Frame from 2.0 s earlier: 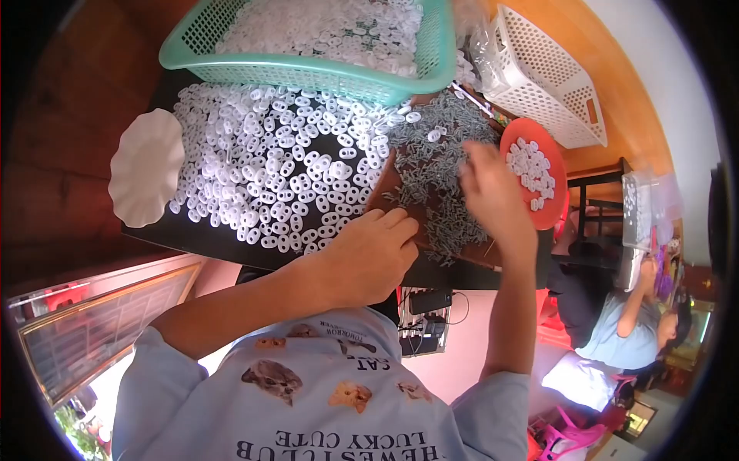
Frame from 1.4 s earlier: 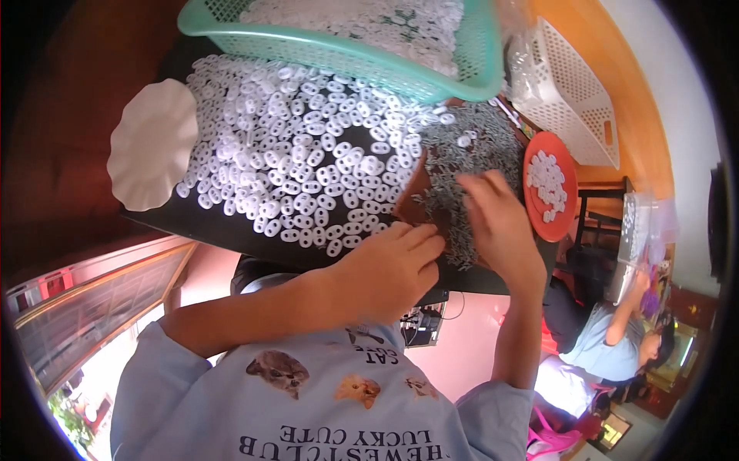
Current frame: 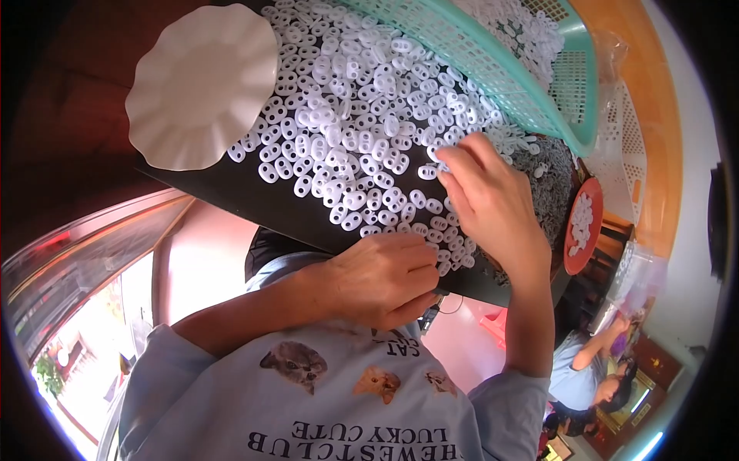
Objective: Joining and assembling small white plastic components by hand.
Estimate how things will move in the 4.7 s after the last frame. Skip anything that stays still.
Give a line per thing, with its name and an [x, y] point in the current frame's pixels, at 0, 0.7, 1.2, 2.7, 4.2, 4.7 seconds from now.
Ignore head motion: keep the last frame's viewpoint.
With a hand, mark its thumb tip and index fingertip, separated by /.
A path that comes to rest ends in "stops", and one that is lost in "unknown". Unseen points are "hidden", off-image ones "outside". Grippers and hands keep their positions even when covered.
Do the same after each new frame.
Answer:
left hand: [428, 296]/[414, 289] [427, 296]/[431, 280] [404, 285]/[416, 272] [394, 289]/[383, 276] [396, 269]/[388, 265] [398, 270]/[387, 266]
right hand: [446, 176]/[446, 157] [443, 147]/[426, 116] [428, 286]/[455, 242] [385, 172]/[376, 118] [472, 1]/outside [461, 45]/[470, 6]

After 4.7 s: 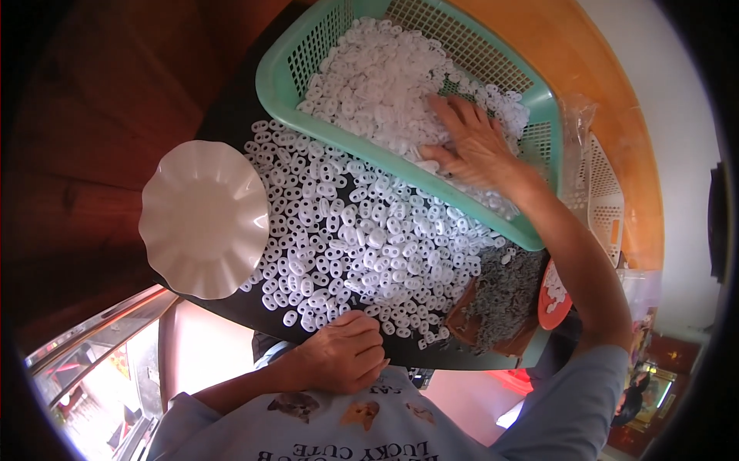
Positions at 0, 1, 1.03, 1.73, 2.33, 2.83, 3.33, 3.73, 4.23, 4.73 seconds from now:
small handful of white plastic pieces: [445, 156] [380, 264] [380, 263] hidden hidden hidden hidden hidden hidden hidden
left hand: [383, 360]/[374, 358] [383, 358]/[378, 356] [384, 358]/[378, 356] [381, 376]/[373, 373] [351, 388]/[335, 387] [278, 314]/[312, 321] [279, 315]/[313, 322] [269, 310]/[310, 318] [256, 305]/[298, 307] [259, 306]/[299, 308]
right hand: [428, 148]/[435, 100] [380, 263]/[371, 253] [381, 266]/[372, 252] [417, 240]/[386, 226] [329, 314]/[322, 310] [355, 316]/[334, 309] [348, 321]/[323, 308] [329, 311]/[308, 294] [307, 292]/[271, 273] [314, 317]/[276, 297]

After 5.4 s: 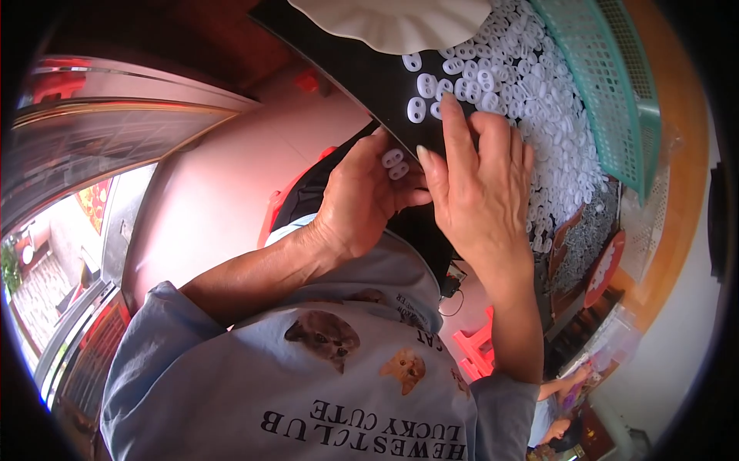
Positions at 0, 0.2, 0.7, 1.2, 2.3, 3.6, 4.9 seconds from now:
bunch of white oval plastic pieces: [395, 164] [394, 165] [389, 159] [388, 165] [369, 167] [384, 168] [386, 165]
left hand: [381, 127]/[419, 124] [378, 131]/[418, 127] [372, 124]/[412, 142] [364, 125]/[398, 138] [355, 131]/[389, 147] [358, 124]/[404, 131] [352, 109]/[405, 129]
right hand: [428, 159]/[444, 103] [419, 178]/[438, 118] [419, 185]/[444, 132] [392, 191]/[400, 129] [649, 229]/[650, 225] [465, 118]/[459, 84] [471, 116]/[470, 82]

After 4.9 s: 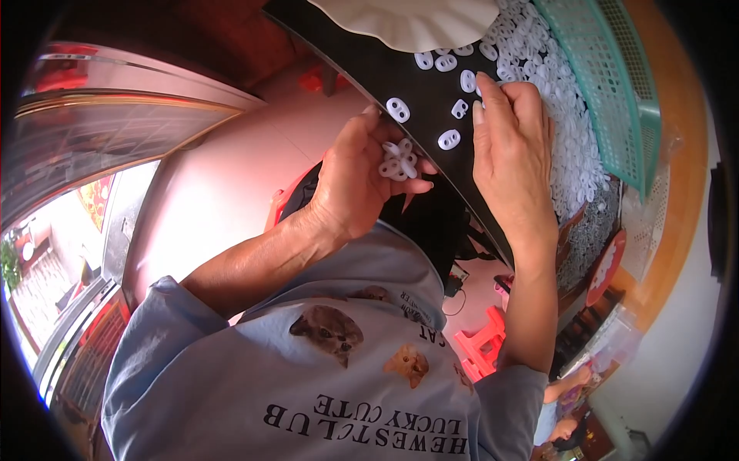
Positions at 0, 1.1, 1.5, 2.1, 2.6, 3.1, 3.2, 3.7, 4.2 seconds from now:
bunch of white oval plastic pieces: [398, 160] [387, 159] [391, 165] [395, 179] [389, 162] stops
left hand: [367, 104]/[417, 126] [375, 122]/[413, 134] [380, 125]/[412, 140] [390, 145]/[417, 158] [370, 119]/[409, 129] [371, 114]/[412, 124] [369, 115]/[408, 127] [367, 115]/[402, 120] [365, 115]/[402, 126]
right hand: [482, 114]/[481, 81] [455, 174]/[449, 130] [468, 154]/[460, 109] [515, 195]/[506, 157] [444, 131]/[462, 94] [426, 106]/[444, 62] [424, 110]/[443, 65] [419, 159]/[437, 105] [425, 149]/[452, 98]

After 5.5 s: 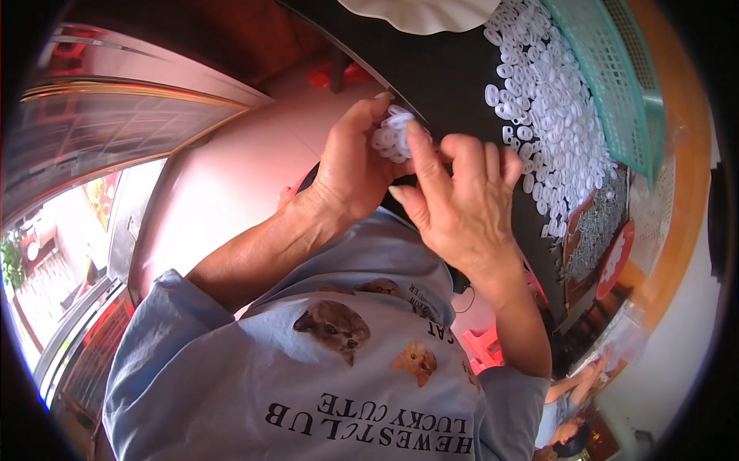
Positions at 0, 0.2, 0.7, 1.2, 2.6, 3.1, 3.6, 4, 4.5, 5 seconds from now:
green plastic basket: [612, 74] [612, 74] [612, 74] [612, 74] [612, 74] [612, 74] [612, 74] [615, 55] [627, 69] [622, 70]
bunch of white oval plastic pieces: [394, 135] [397, 144] [394, 156] [404, 155] [332, 165] outside outside outside outside outside
left hand: [379, 96]/[408, 108] [378, 102]/[411, 118] [379, 113]/[413, 133] [392, 113]/[423, 130] [316, 108]/[349, 120] unknown
right hand: [404, 182]/[416, 121] [432, 173]/[455, 120] [521, 139]/[533, 114] [491, 131]/[510, 99] [421, 221]/[442, 179] [492, 229]/[516, 208] [664, 163]/[655, 162] [644, 148]/[637, 144] [638, 157]/[633, 148] [632, 155]/[629, 144]

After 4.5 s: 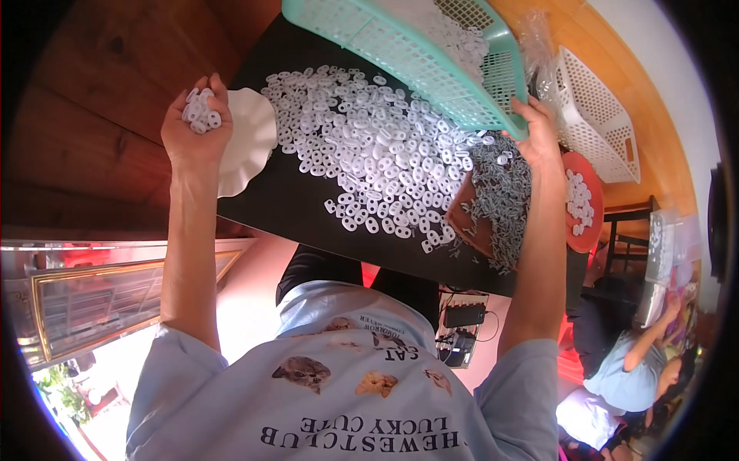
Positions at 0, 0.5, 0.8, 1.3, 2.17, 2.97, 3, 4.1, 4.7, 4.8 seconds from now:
green plastic basket: [421, 44] [420, 48] [417, 46] [423, 33] [398, 63] [404, 58] [403, 57] [383, 54] [384, 70] [384, 70]
bunch of white oval plastic pieces: [201, 111] [204, 115] [205, 118] [210, 120] hidden [223, 128] [222, 127] hidden hidden hidden
right hand: [514, 95]/[507, 92] [507, 100]/[501, 92] [504, 90]/[499, 83] [489, 61]/[489, 58] [495, 73]/[491, 77] [489, 62]/[486, 62] [488, 65]/[485, 65] [486, 73]/[486, 75] [524, 65]/[529, 51] [498, 106]/[504, 84]

